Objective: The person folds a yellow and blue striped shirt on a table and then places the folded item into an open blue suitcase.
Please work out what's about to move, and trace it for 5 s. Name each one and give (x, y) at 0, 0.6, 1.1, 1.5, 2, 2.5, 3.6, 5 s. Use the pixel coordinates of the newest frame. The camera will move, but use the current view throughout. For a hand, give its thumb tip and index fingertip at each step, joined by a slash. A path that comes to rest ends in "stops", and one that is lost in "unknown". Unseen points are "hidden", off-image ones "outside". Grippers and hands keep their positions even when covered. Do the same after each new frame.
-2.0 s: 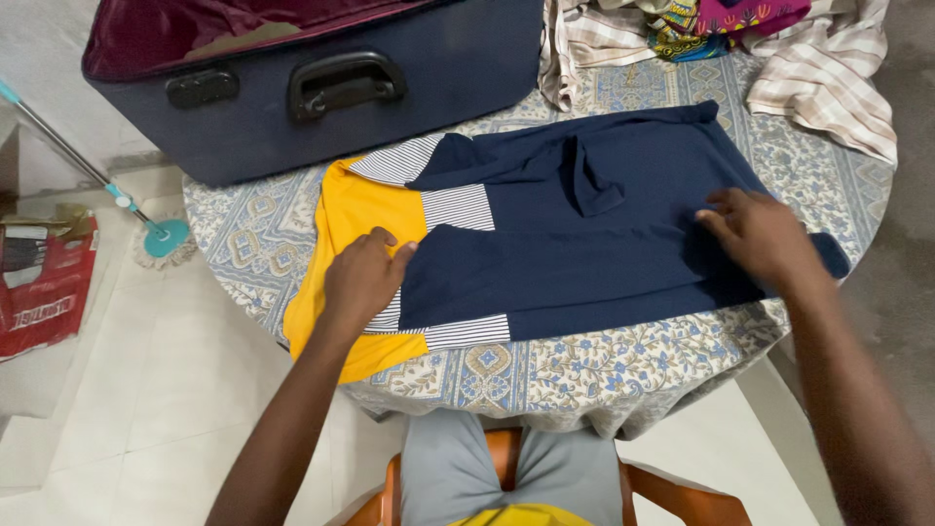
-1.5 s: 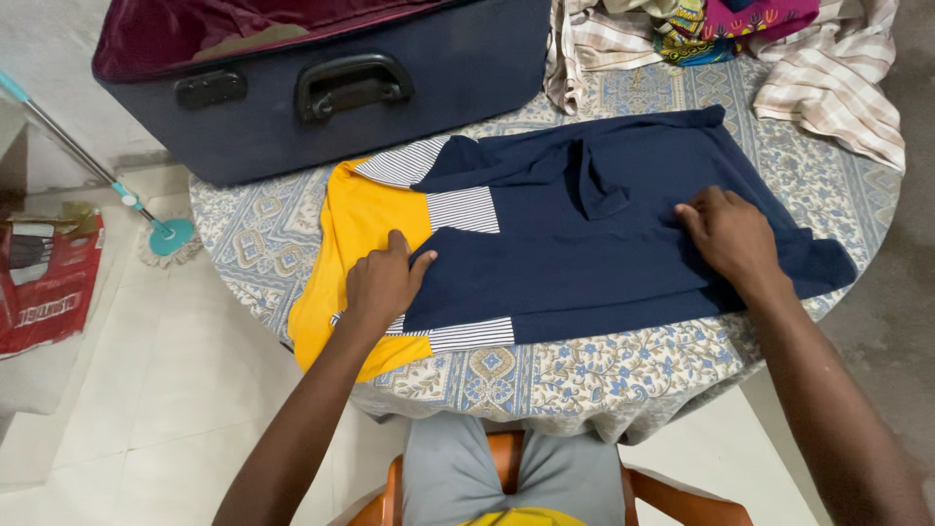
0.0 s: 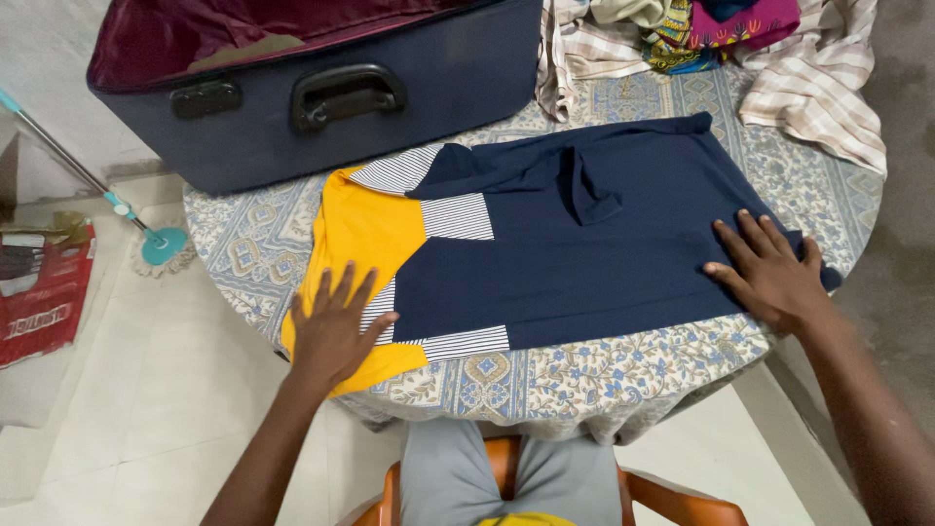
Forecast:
left hand: (393, 318)/(371, 271) (326, 219)/(310, 223) (307, 217)/(295, 225) (334, 181)/(320, 188) (338, 185)/(325, 172) (400, 192)/(395, 182) (340, 242)/(296, 250) (352, 247)/(342, 228)
right hand: (709, 267)/(721, 224) (666, 221)/(678, 181) (690, 195)/(707, 171) (703, 138)/(728, 125) (713, 140)/(721, 117) (680, 141)/(678, 127) (747, 211)/(731, 187) (452, 249)/(455, 229)

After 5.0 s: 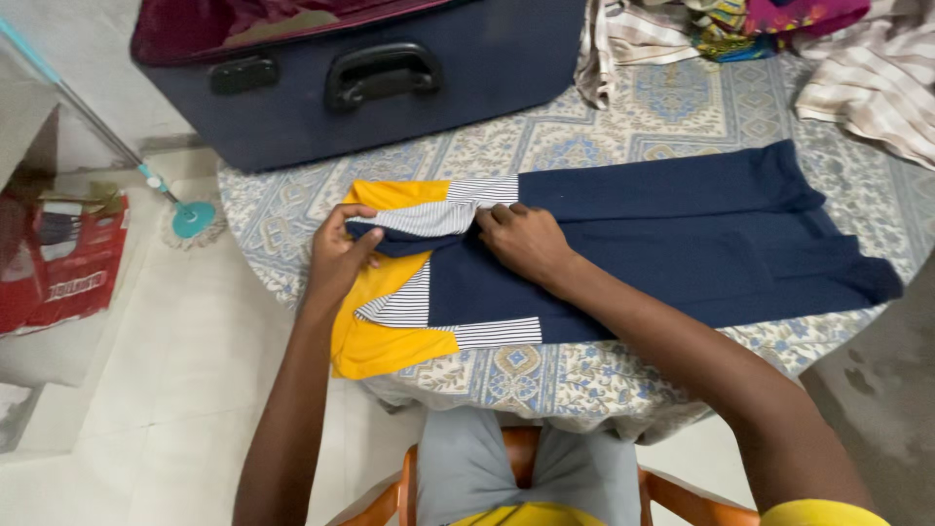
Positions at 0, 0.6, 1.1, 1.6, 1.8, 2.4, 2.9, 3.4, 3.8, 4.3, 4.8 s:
yellow and navy shirt with striped band: (584, 256) (594, 256) (584, 259) (577, 270) (573, 270) (568, 268) (571, 272) (562, 259) (561, 254) (563, 250) (567, 246)
left hand: (381, 234)/(372, 214) (375, 221)/(375, 200) (374, 249)/(386, 232) (377, 179)/(349, 182) (370, 188)/(345, 187) (361, 187)/(338, 194) (361, 187)/(340, 182) (345, 161)/(325, 162) (373, 172)/(356, 164) (450, 198)/(411, 168) (410, 203)/(368, 178)
right hand: (482, 240)/(486, 220) (491, 263)/(498, 235) (539, 407)/(528, 367) (548, 211)/(561, 169) (557, 209)/(571, 169) (752, 177)/(779, 165) (763, 158)/(800, 155) (760, 132)/(791, 133) (713, 143)/(744, 109) (540, 212)/(554, 171) (736, 171)/(769, 143)

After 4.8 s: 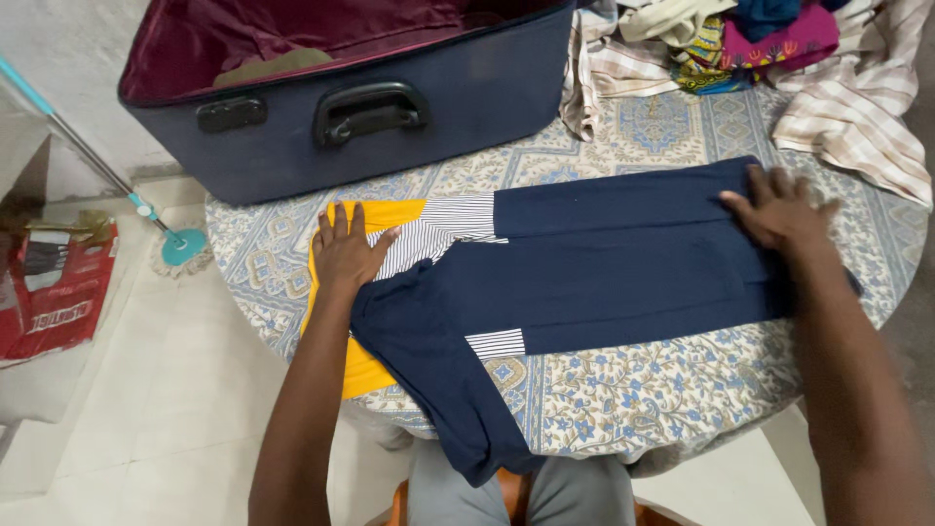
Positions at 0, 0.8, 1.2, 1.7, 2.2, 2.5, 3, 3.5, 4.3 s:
left hand: (397, 229)/(355, 203) (383, 304)/(384, 288) (377, 333)/(382, 313) (382, 331)/(384, 302) (402, 289)/(388, 253) (387, 262)/(380, 241) (380, 238)/(365, 249) (378, 241)/(360, 243) (399, 230)/(381, 210)
right hand: (721, 196)/(752, 168) (576, 381)/(588, 370) (491, 429)/(516, 427) (474, 366)/(477, 357) (532, 196)/(545, 115) (587, 113)/(570, 73) (703, 154)/(654, 175) (603, 210)/(620, 199) (637, 172)/(643, 167)

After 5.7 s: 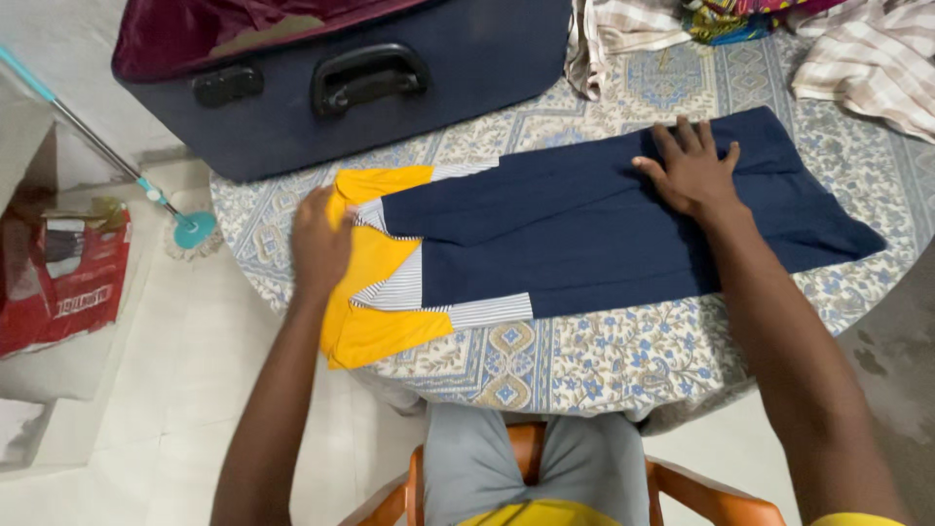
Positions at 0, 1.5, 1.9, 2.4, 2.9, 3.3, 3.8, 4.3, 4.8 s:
yellow and navy shirt with striped band: (567, 234) (564, 245) (569, 241) (578, 240) (578, 239) (577, 239) (571, 250) (544, 250) (547, 248)
left hand: (355, 208)/(330, 185) (426, 288)/(403, 245) (445, 260)/(406, 227) (594, 227)/(565, 171) (619, 228)/(593, 181) (643, 199)/(628, 163) (729, 172)/(726, 151) (732, 143)/(730, 108) (766, 126)/(758, 105)
right hand: (637, 162)/(659, 125) (585, 253)/(586, 202) (687, 198)/(714, 161) (793, 203)/(859, 223) (802, 225)/(850, 256) (810, 234)/(856, 214) (824, 238)/(851, 223) (825, 239)/(851, 226) (839, 233)/(856, 216)

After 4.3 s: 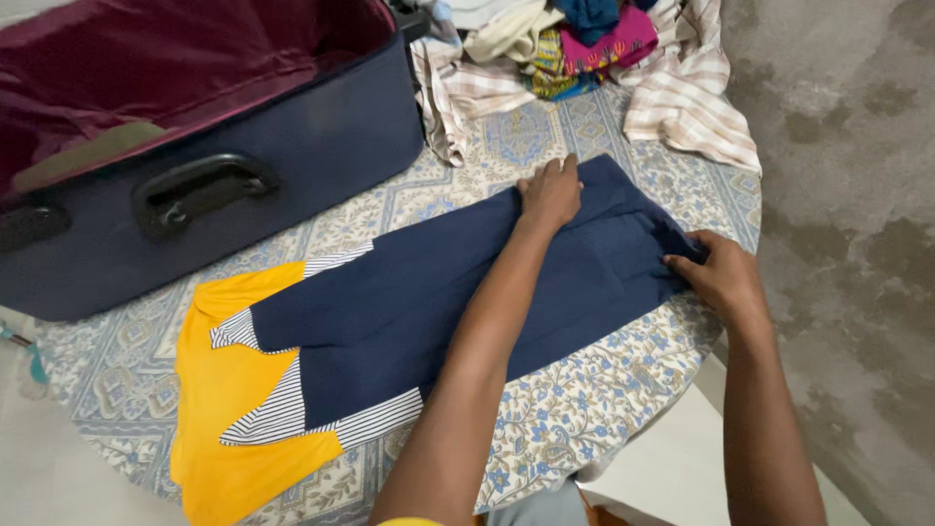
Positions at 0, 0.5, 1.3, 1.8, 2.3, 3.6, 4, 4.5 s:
yellow and navy shirt with striped band: (438, 314) (441, 312) (388, 332) (381, 327) (372, 334) (376, 335) (368, 330) (292, 331)
left hand: (580, 186)/(572, 157) (601, 169)/(592, 152) (392, 179)/(403, 179) (393, 233)/(373, 213) (359, 250)/(345, 225) (480, 218)/(447, 189) (417, 180)/(389, 153) (236, 228)/(227, 192)
right hand: (667, 261)/(685, 245) (676, 254)/(685, 236) (402, 337)/(422, 329) (382, 384)/(396, 374) (397, 384)/(420, 363) (528, 329)/(550, 325) (480, 329)/(493, 312) (245, 433)/(247, 408)

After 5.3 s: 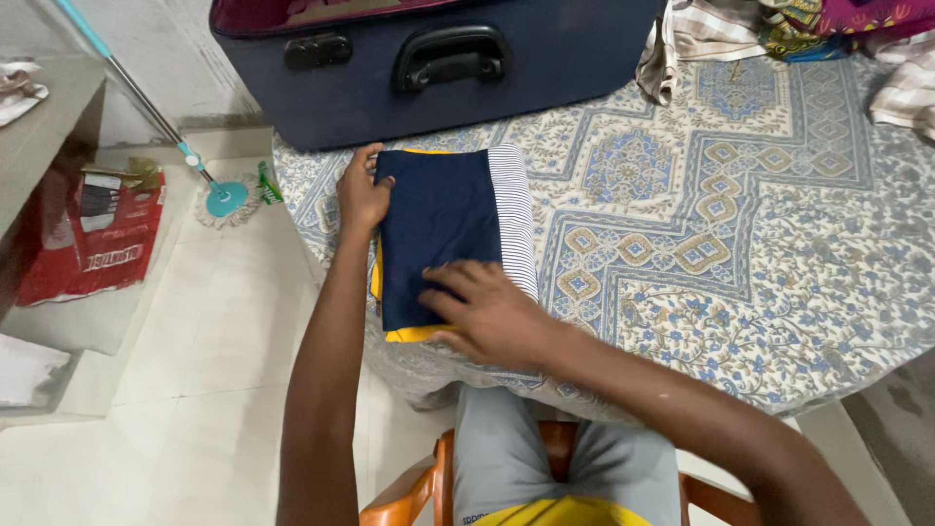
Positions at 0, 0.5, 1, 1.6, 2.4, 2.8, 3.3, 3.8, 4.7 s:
yellow and navy shirt with striped band: (450, 237) (452, 247) (448, 249) (460, 149) (559, 270) (572, 265) (572, 260) (573, 251) (571, 249)
left hand: (392, 180)/(377, 146) (434, 287)/(425, 257) (393, 345)/(406, 312) (339, 109)/(319, 74) (516, 163)/(494, 149) (505, 334)/(474, 298) (519, 357)/(504, 304) (502, 345)/(506, 322) (515, 331)/(501, 316)
right hand: (439, 342)/(426, 295) (550, 327)/(508, 280) (538, 314)/(515, 291) (599, 99)/(591, 85) (628, 183)/(644, 162) (622, 313)/(623, 283) (650, 344)/(657, 325) (644, 352)/(647, 328) (615, 358)/(624, 327)

